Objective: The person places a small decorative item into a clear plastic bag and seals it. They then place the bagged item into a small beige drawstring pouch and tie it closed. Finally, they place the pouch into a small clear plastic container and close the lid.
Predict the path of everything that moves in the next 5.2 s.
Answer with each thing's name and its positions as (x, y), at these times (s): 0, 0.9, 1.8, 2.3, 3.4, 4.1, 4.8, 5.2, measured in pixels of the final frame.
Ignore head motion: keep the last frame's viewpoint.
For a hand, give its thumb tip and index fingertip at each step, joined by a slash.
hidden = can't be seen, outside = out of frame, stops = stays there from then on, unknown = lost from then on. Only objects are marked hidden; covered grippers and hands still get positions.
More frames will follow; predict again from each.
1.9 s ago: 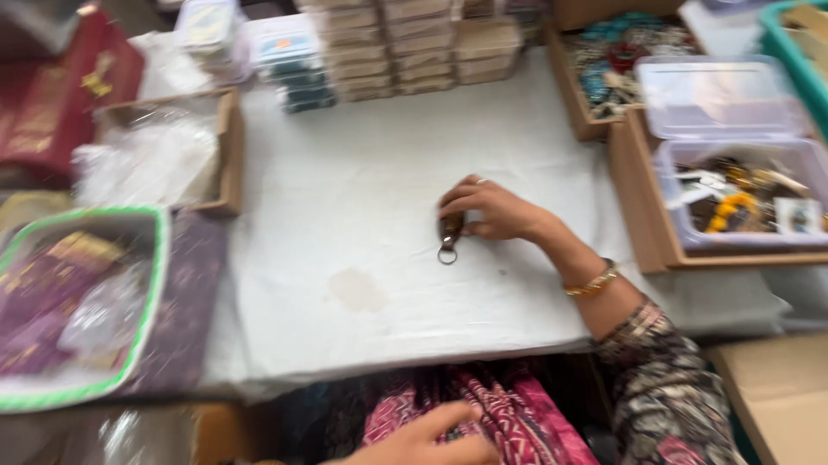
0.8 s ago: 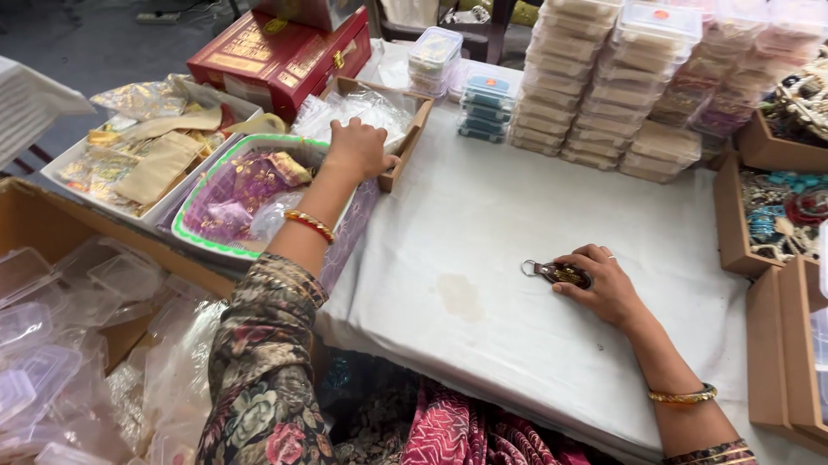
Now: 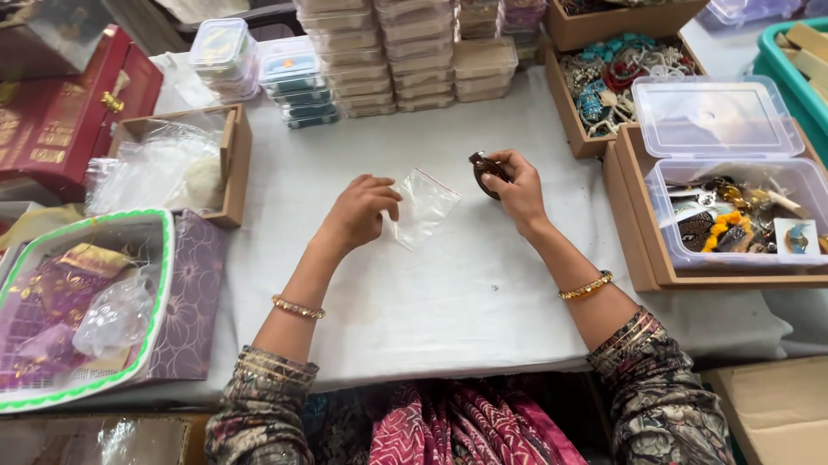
dark oval keychain with gold decoration: (490, 176) (476, 182) (474, 185) (475, 181) (465, 198) (441, 198) (421, 203) (419, 203)
small clear zip bag: (420, 209) (400, 195) (397, 194) (395, 194) (402, 190) (425, 197) stops
left hand: (384, 214)/(396, 218) (447, 210)/(434, 201) (441, 210)/(430, 200) (435, 200)/(428, 203) (441, 194)/(431, 185) (434, 191)/(429, 176) (429, 229)/(435, 184) (432, 225)/(433, 180)
right hand: (485, 175)/(489, 160) (476, 186)/(472, 169) (470, 188)/(466, 171) (471, 184)/(468, 167) (462, 199)/(461, 183) (460, 194)/(461, 182) (456, 211)/(452, 194) (442, 216)/(446, 183)

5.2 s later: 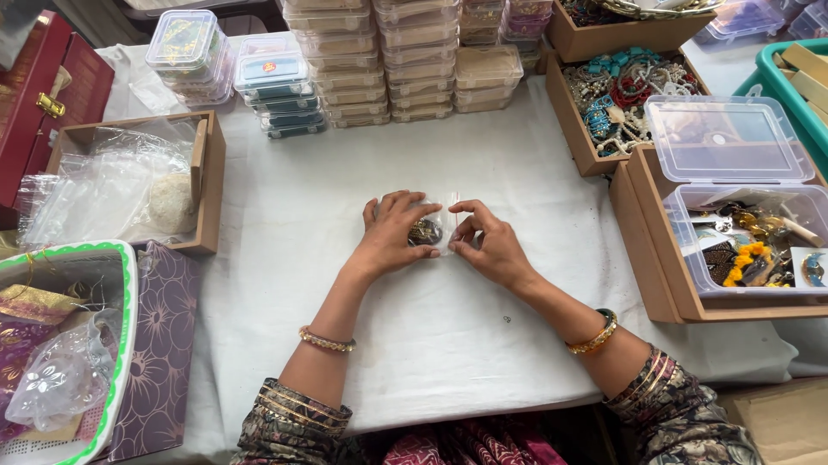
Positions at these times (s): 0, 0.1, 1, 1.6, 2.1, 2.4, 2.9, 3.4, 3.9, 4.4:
dark oval keychain with gold decoration: (423, 232) (424, 229) (445, 229) (459, 237) (460, 231) (460, 235) (459, 232) (441, 241) (458, 234) (451, 228)
small clear zip bag: (424, 229) (431, 220) (447, 218) (460, 224) (448, 226) (450, 220) (451, 226) (445, 225) (461, 222) (453, 223)
left hand: (437, 256)/(437, 208) (435, 244)/(429, 197) (431, 216)/(431, 208) (450, 223)/(446, 219) (446, 207)/(446, 203) (427, 196)/(419, 190) (440, 209)/(440, 204) (440, 202)/(446, 199) (445, 212)/(451, 193) (456, 240)/(460, 190)
right hand: (448, 247)/(452, 212) (459, 238)/(460, 208) (468, 226)/(473, 192) (476, 217)/(491, 190) (467, 218)/(488, 181) (471, 214)/(476, 210) (463, 223)/(468, 205) (459, 233)/(459, 225) (466, 222)/(464, 220) (460, 229)/(467, 184)

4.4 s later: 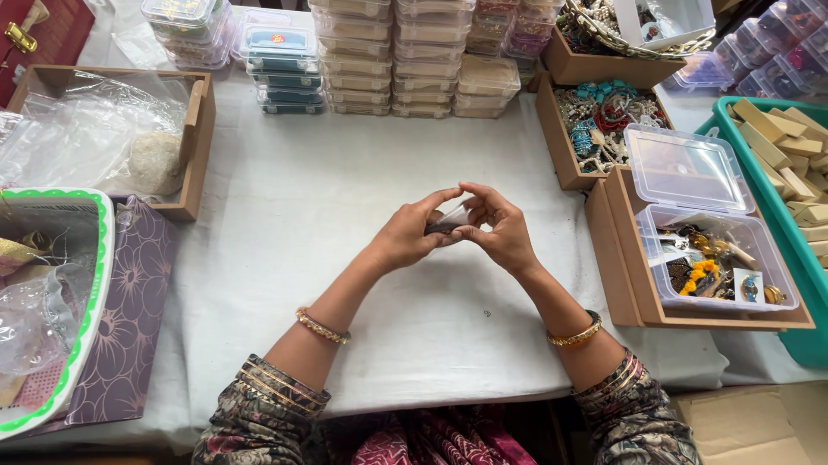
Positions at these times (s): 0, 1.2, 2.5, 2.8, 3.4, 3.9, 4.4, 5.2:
dark oval keychain with gold decoration: (446, 225) (436, 228) (442, 230) (434, 242) (433, 239) (439, 236) (439, 228) (468, 183)
small clear zip bag: (449, 221) (437, 226) (443, 228) (436, 240) (434, 237) (441, 234) (440, 226) (471, 180)
beige drawstring pouch: hidden outside outside outside outside outside outside (454, 202)
left hand: (451, 238)/(460, 189) (2, 229)/outside outside outside outside outside outside (400, 230)/(415, 219)
right hand: (456, 227)/(467, 185) (442, 236)/(436, 214) (450, 236)/(445, 211) (445, 248)/(438, 224) (443, 245)/(435, 221) (446, 243)/(442, 219) (446, 235)/(445, 212) (472, 190)/(479, 170)

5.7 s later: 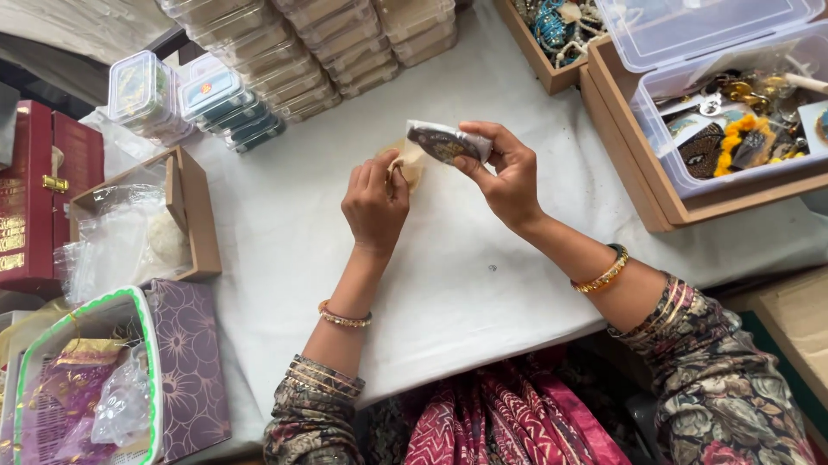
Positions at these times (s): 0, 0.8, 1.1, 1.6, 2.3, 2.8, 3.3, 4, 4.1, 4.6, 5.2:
dark oval keychain with gold decoration: (446, 145) (454, 172) (445, 188) hidden hidden hidden hidden hidden hidden hidden hidden
small clear zip bag: (449, 141) (459, 168) (450, 187) (445, 195) hidden hidden hidden hidden hidden hidden hidden
beige drawstring pouch: (405, 165) (386, 183) (373, 207) (394, 211) (393, 217) (397, 213) (413, 212) (421, 216) (420, 216) (426, 224) (432, 190)
left hand: (394, 167)/(394, 152) (427, 188)/(424, 164) (432, 192)/(435, 167) (447, 235)/(425, 153) (455, 216)/(444, 158) (430, 208)/(412, 159) (421, 186)/(412, 185) (426, 187)/(417, 189) (424, 187)/(415, 188) (432, 201)/(424, 193) (415, 193)/(404, 190)
right hand: (454, 159)/(461, 128) (454, 173)/(458, 147) (445, 195)/(439, 174) (451, 192)/(450, 165) (445, 200)/(449, 179) (431, 210)/(429, 163) (423, 240)/(419, 179) (430, 222)/(435, 184) (431, 222)/(429, 184) (437, 212)/(436, 178) (433, 203)/(449, 150)

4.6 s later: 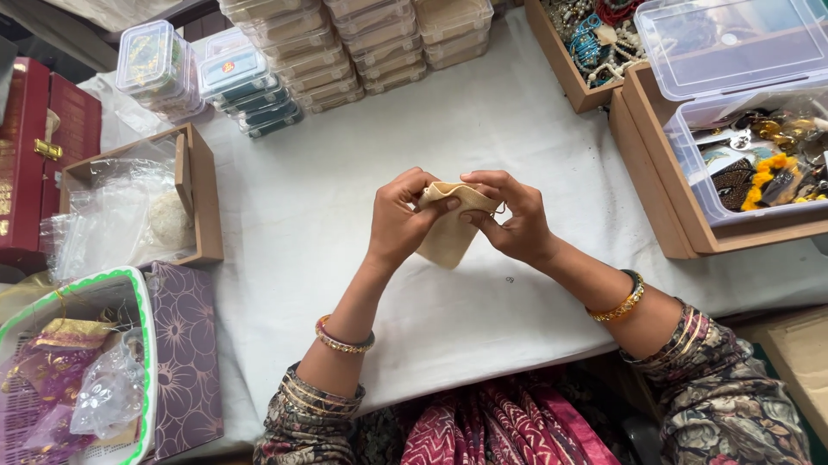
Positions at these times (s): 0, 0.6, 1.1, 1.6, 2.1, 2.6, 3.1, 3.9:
beige drawstring pouch: (453, 225) (455, 192) (442, 220) (434, 206) (442, 211) (466, 180) (441, 195) (430, 211)
left hand: (457, 202)/(449, 192) (442, 192)/(431, 188) (423, 232)/(432, 227) (439, 250)/(430, 230) (435, 201)/(430, 190) (423, 180)/(388, 152) (431, 169)/(436, 163) (426, 189)/(429, 180)
right hand: (460, 213)/(466, 179) (460, 204)/(482, 151) (479, 230)/(453, 212) (464, 231)/(464, 224) (450, 239)/(444, 213) (477, 187)/(479, 174) (443, 202)/(445, 183) (440, 212)/(433, 191)

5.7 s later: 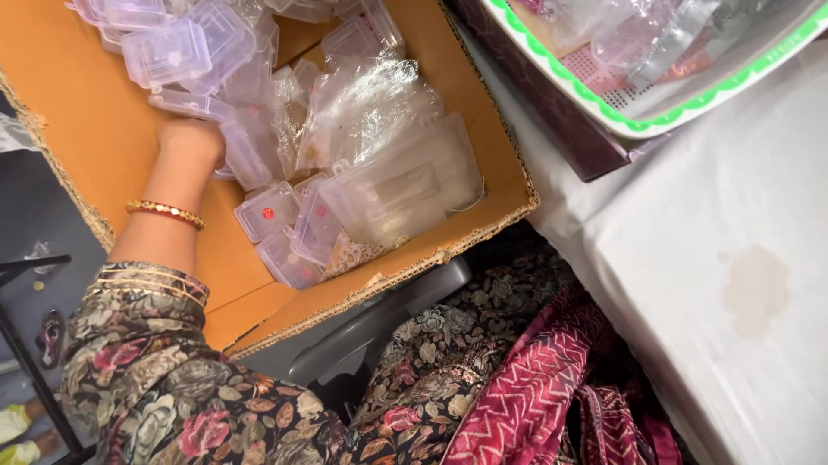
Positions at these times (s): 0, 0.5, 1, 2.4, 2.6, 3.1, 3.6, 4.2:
small clear plastic container: hidden hidden (675, 105) outside outside outside outside outside
left hand: (224, 144)/(214, 119) (241, 142)/(259, 124) (622, 112)/(769, 9) outside outside outside outside outside

